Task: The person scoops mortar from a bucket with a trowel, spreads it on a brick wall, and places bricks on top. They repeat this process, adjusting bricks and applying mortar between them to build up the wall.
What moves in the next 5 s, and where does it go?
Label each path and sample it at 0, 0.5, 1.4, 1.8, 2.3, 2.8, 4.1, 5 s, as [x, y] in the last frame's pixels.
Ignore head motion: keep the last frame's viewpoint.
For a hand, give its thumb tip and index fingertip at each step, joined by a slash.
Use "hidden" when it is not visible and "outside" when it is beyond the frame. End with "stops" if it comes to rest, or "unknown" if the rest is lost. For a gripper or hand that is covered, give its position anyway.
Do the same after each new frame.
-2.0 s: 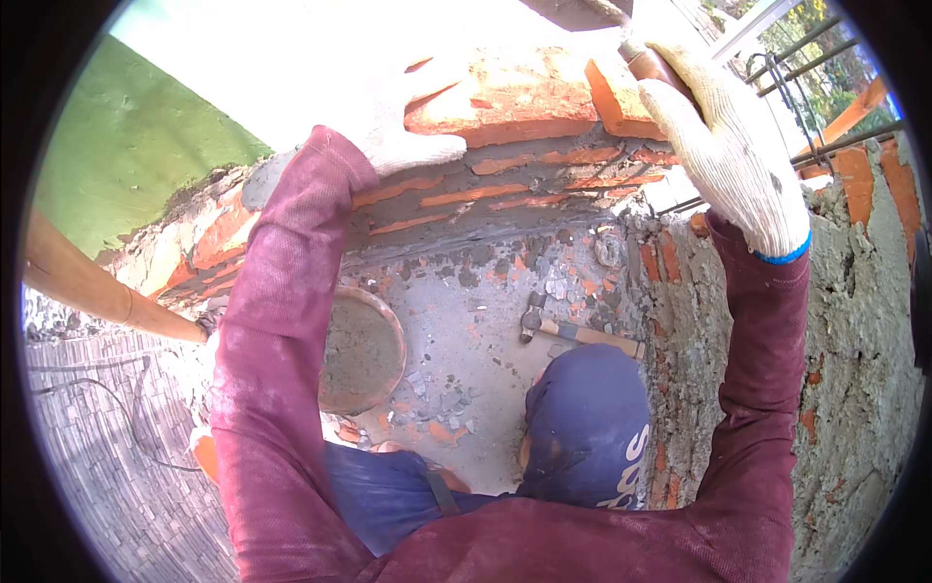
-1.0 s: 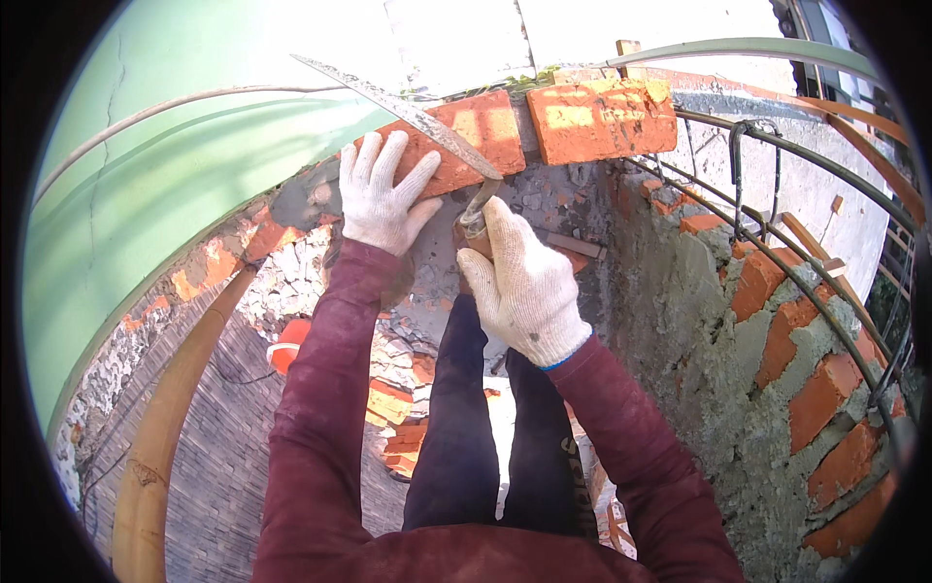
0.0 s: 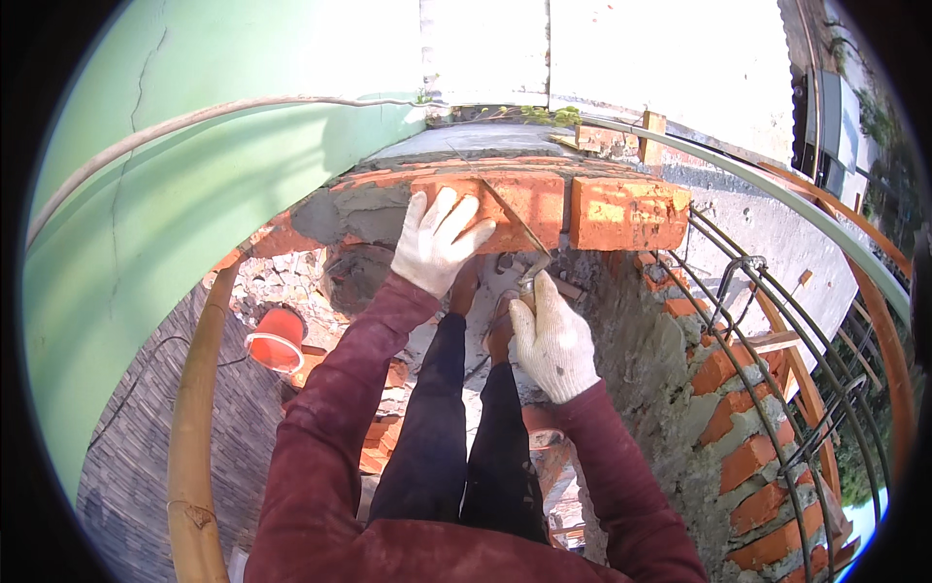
steel trowel with wooden handle: [521, 227] [550, 175] [509, 167] [552, 210] [556, 267] hidden [414, 257] [365, 258]
red clay brick: [488, 210] [488, 207] [477, 208] [482, 211] [460, 235] stops
mortar bucket: [361, 280] [361, 280] [361, 280] [361, 280] [361, 280] [361, 280] [385, 277] [376, 271]
left hand: [469, 246]/[485, 221] [509, 280]/[527, 241] [495, 273]/[507, 236] [494, 292]/[503, 250] [508, 401]/[501, 371] [481, 420]/[480, 405] [344, 270]/[343, 256] [331, 286]/[344, 276]
right hand: [520, 303]/[543, 265] [580, 255]/[591, 222] [562, 241]/[548, 202] [548, 332]/[570, 286] [538, 358]/[547, 336] [406, 283]/[405, 274] [450, 271]/[446, 261] [421, 289]/[420, 277]

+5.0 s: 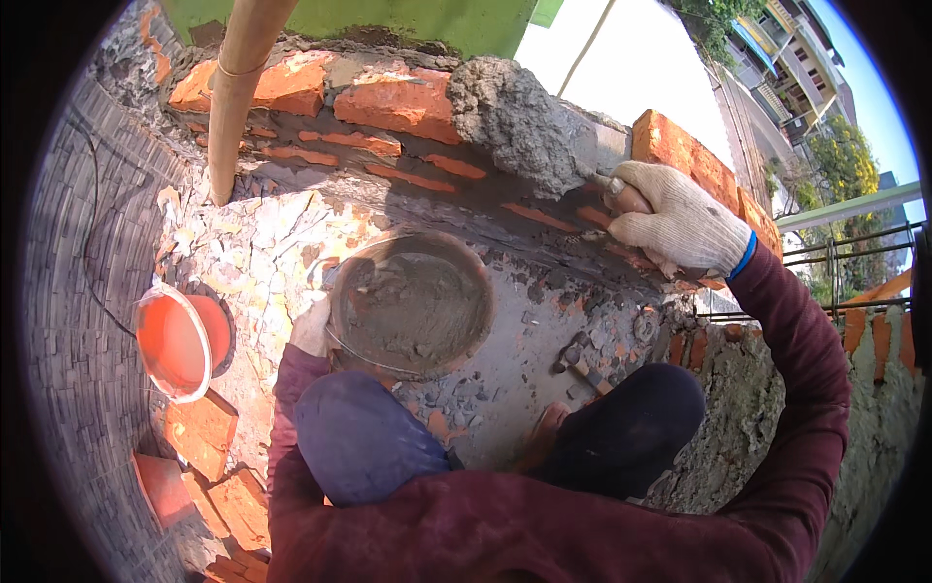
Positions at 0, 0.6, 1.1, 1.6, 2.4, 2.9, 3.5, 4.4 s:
steel trowel with wooden handle: [568, 153] [605, 122] [574, 105] [649, 188] [505, 252] [493, 270] [464, 336] [462, 34]
mortar bucket: [411, 305] [424, 299] [437, 292] [444, 295] [443, 299] [453, 307] [459, 307] [429, 298]
left hand: [328, 296]/[350, 298] [332, 278]/[358, 286] [360, 266]/[372, 276] [368, 272]/[375, 279] [377, 268]/[375, 253] [400, 275]/[402, 256] [409, 276]/[410, 277] [346, 304]/[359, 311]
right hand: [627, 228]/[628, 213] [687, 156]/[673, 133] [638, 126]/[620, 97] [692, 244]/[699, 240] [581, 287]/[573, 258] [562, 312]/[556, 295] [497, 363]/[498, 361] [533, 95]/[531, 79]

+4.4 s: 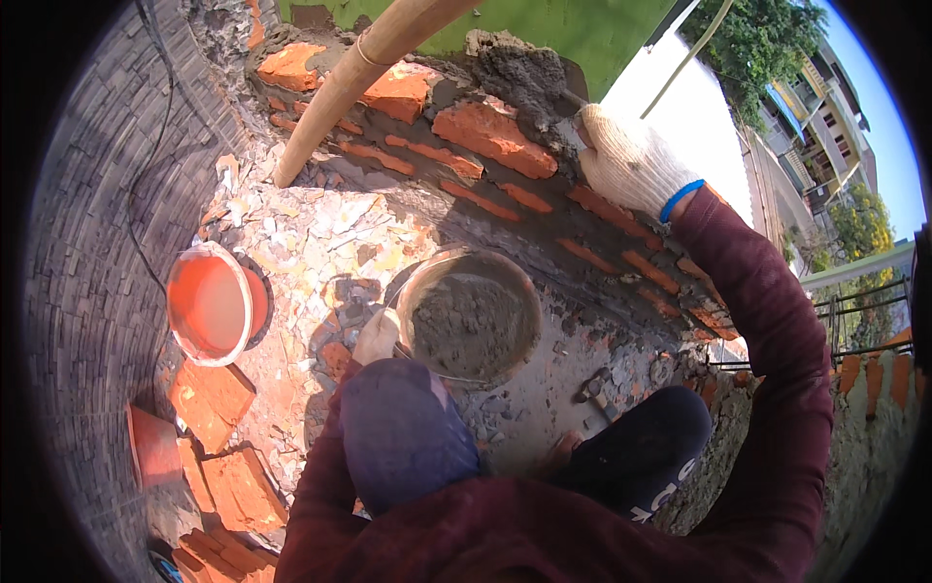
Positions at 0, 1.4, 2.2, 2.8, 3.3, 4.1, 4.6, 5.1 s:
steel trowel with wooden handle: [546, 87] [621, 185] [507, 303] [496, 305] [536, 300] [495, 347] [525, 244] [483, 41]
mortar bucket: [467, 316] [480, 307] [489, 313] [471, 312] [489, 323] [481, 314] [442, 317] [444, 318]
left hand: [387, 310]/[395, 320] [413, 281]/[417, 283] [430, 256]/[429, 247] [415, 265]/[417, 255] [437, 278]/[437, 271] [428, 287]/[433, 290] [370, 306]/[386, 308] [359, 310]/[375, 320]
right hand: [596, 149]/[595, 136] [669, 205]/[670, 215] [551, 350]/[545, 333] [538, 338]/[519, 313] [575, 351]/[568, 338] [536, 389]/[528, 383] [587, 303]/[579, 296] [515, 77]/[523, 67]

